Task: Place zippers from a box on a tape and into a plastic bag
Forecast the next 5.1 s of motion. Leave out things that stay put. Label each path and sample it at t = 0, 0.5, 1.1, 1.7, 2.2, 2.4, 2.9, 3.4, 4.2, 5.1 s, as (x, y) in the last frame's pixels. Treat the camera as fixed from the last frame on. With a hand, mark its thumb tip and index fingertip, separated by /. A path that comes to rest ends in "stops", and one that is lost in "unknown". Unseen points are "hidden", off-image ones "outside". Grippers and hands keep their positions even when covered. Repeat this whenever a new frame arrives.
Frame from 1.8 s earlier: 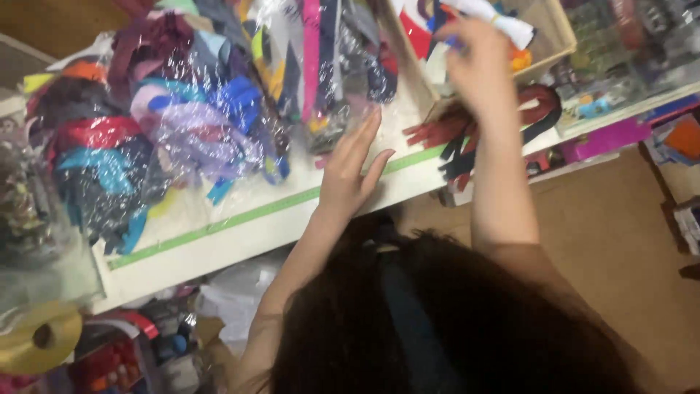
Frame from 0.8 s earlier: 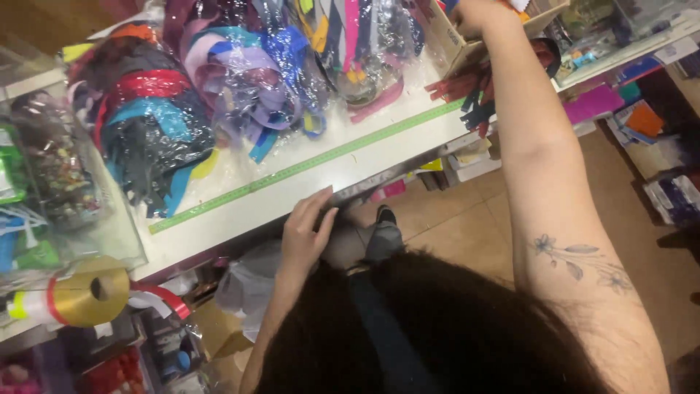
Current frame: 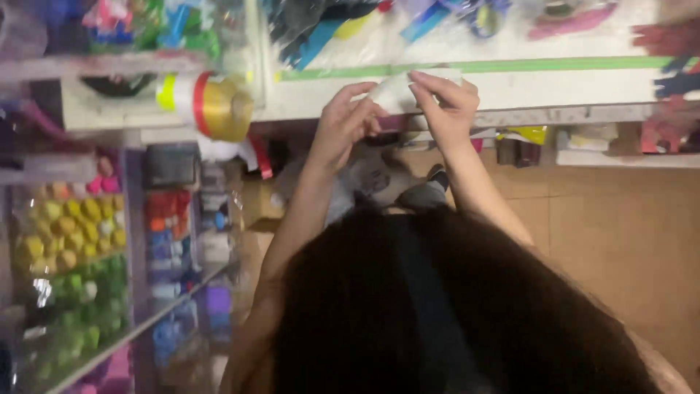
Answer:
white zipper: (407, 88) (320, 88) (320, 83) (347, 99) (501, 59) (571, 42) outside outside outside outside
left hand: (369, 101)/(368, 87) (299, 107)/(275, 80) (308, 103)/(285, 83) (305, 113)/(313, 108) (511, 95)/(514, 90) (567, 64)/(574, 60) (592, 30)/(609, 17) (610, 1)/outside outside outside
right hand: (415, 82)/(417, 75) (360, 98)/(358, 83) (364, 94)/(358, 90) (370, 96)/(380, 102) (515, 79)/(511, 75) (565, 66)/(570, 55) outside outside outside outside

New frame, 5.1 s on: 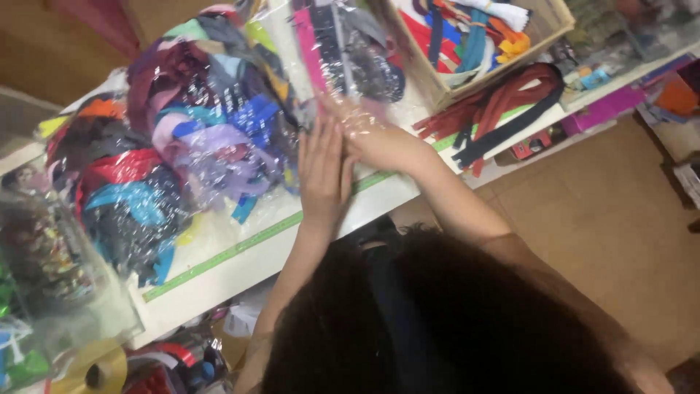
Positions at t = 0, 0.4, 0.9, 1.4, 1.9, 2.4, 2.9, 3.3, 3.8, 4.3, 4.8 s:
navy blue zipper: (435, 36) (435, 36) (435, 36) (453, 22) (344, 209) (215, 294) (182, 289) (185, 285) (201, 279) (299, 236) (361, 135)
left hand: (354, 155)/(344, 125) (471, 130)/(477, 102) (468, 93)/(470, 67) (443, 118)/(442, 94) (324, 209)/(301, 178) (185, 307)/(146, 307) (190, 313)/(152, 310) (188, 308)/(153, 305) (184, 325)/(175, 316) (274, 271)/(274, 270) (342, 218)/(346, 202)
right hand: (345, 142)/(324, 117) (461, 42)/(442, 33) (440, 67)/(433, 51) (448, 36)/(453, 23) (378, 207)/(377, 191) (229, 288)/(226, 287) (217, 296)/(209, 291) (217, 292)/(210, 284) (220, 294)/(227, 293) (291, 267)/(299, 265) (359, 150)/(368, 137)

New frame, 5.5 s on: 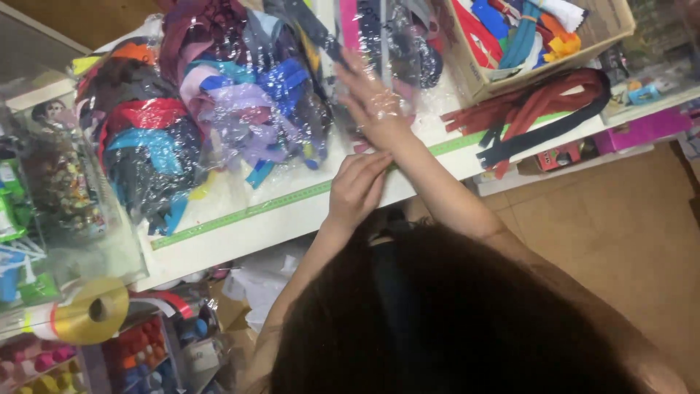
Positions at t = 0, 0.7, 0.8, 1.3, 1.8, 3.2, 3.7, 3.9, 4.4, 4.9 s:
red zipper: (479, 35) (479, 35) (479, 35) (479, 35) (529, 4) (189, 264) (181, 254) (181, 251) (210, 273) (322, 220)
left hand: (383, 170)/(389, 160) (506, 96)/(514, 79) (502, 90)/(512, 80) (502, 91)/(519, 75) (487, 109)/(493, 90) (163, 282)/(148, 278) (192, 272)/(151, 264) (199, 270)/(148, 260) (176, 286)/(181, 285) (319, 248)/(318, 241)
right hand: (344, 94)/(340, 63) (497, 66)/(484, 73) (491, 73)/(482, 81) (495, 49)/(487, 49) (528, 21)/outside (236, 275)/(217, 267) (218, 280)/(216, 253) (218, 288)/(218, 253) (244, 265)/(241, 265) (324, 226)/(328, 218)

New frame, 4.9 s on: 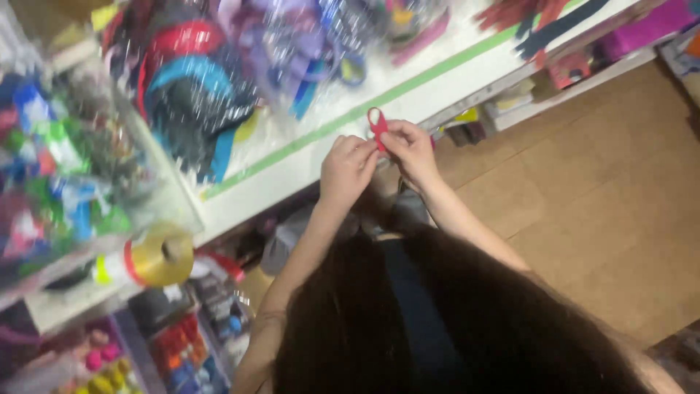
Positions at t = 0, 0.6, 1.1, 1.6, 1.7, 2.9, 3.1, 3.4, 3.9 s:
red zipper: (377, 127) outside outside outside stops
red zipper: outside outside outside outside outside outside outside outside (358, 81)
left hand: (380, 154)/(378, 147) (430, 62)/(429, 40) (429, 50)/(428, 31) (468, 29)/(468, 15) (493, 24)/(490, 12) (541, 2)/outside (525, 21)/(524, 14) (495, 49)/(494, 46) (346, 133)/(357, 120)
right hand: (378, 135)/(380, 129) (403, 14)/outside outside (398, 6)/outside (475, 7)/(452, 3) outside outside outside (362, 119)/(361, 113)

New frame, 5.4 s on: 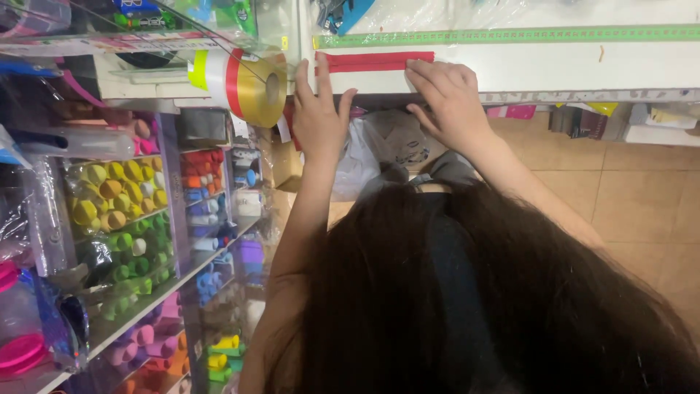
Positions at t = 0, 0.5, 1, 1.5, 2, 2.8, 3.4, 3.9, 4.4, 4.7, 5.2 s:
red zipper: (374, 61) (369, 60) (360, 52) (477, 64) outside outside stops
left hand: (355, 87)/(322, 59) (361, 93)/(322, 56) (358, 91)/(313, 51) (449, 86)/(450, 84) (660, 89)/(672, 72) outside outside outside outside outside (616, 143)/(620, 138)
right hand: (410, 105)/(408, 73) (403, 103)/(402, 71) (399, 107)/(402, 66) (474, 97)/(485, 96) outside outside outside outside outside outside unknown

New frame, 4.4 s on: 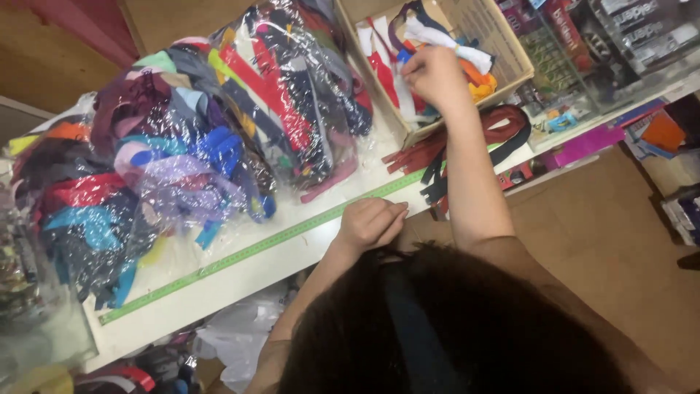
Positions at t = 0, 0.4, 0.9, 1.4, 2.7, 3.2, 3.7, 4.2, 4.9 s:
red zipper: (385, 79) (385, 79) (346, 152) (284, 269) (153, 312) stops
left hand: (403, 211)/(402, 210) (345, 263)/(346, 261) (257, 354)/(263, 345) (188, 360)/(181, 346) (148, 335)/(118, 329) (103, 337)/(108, 341) (100, 337)/(103, 347) (113, 337)/(103, 340) (151, 337)/(116, 328)
right hand: (412, 78)/(402, 75) (410, 86)/(422, 74) unknown

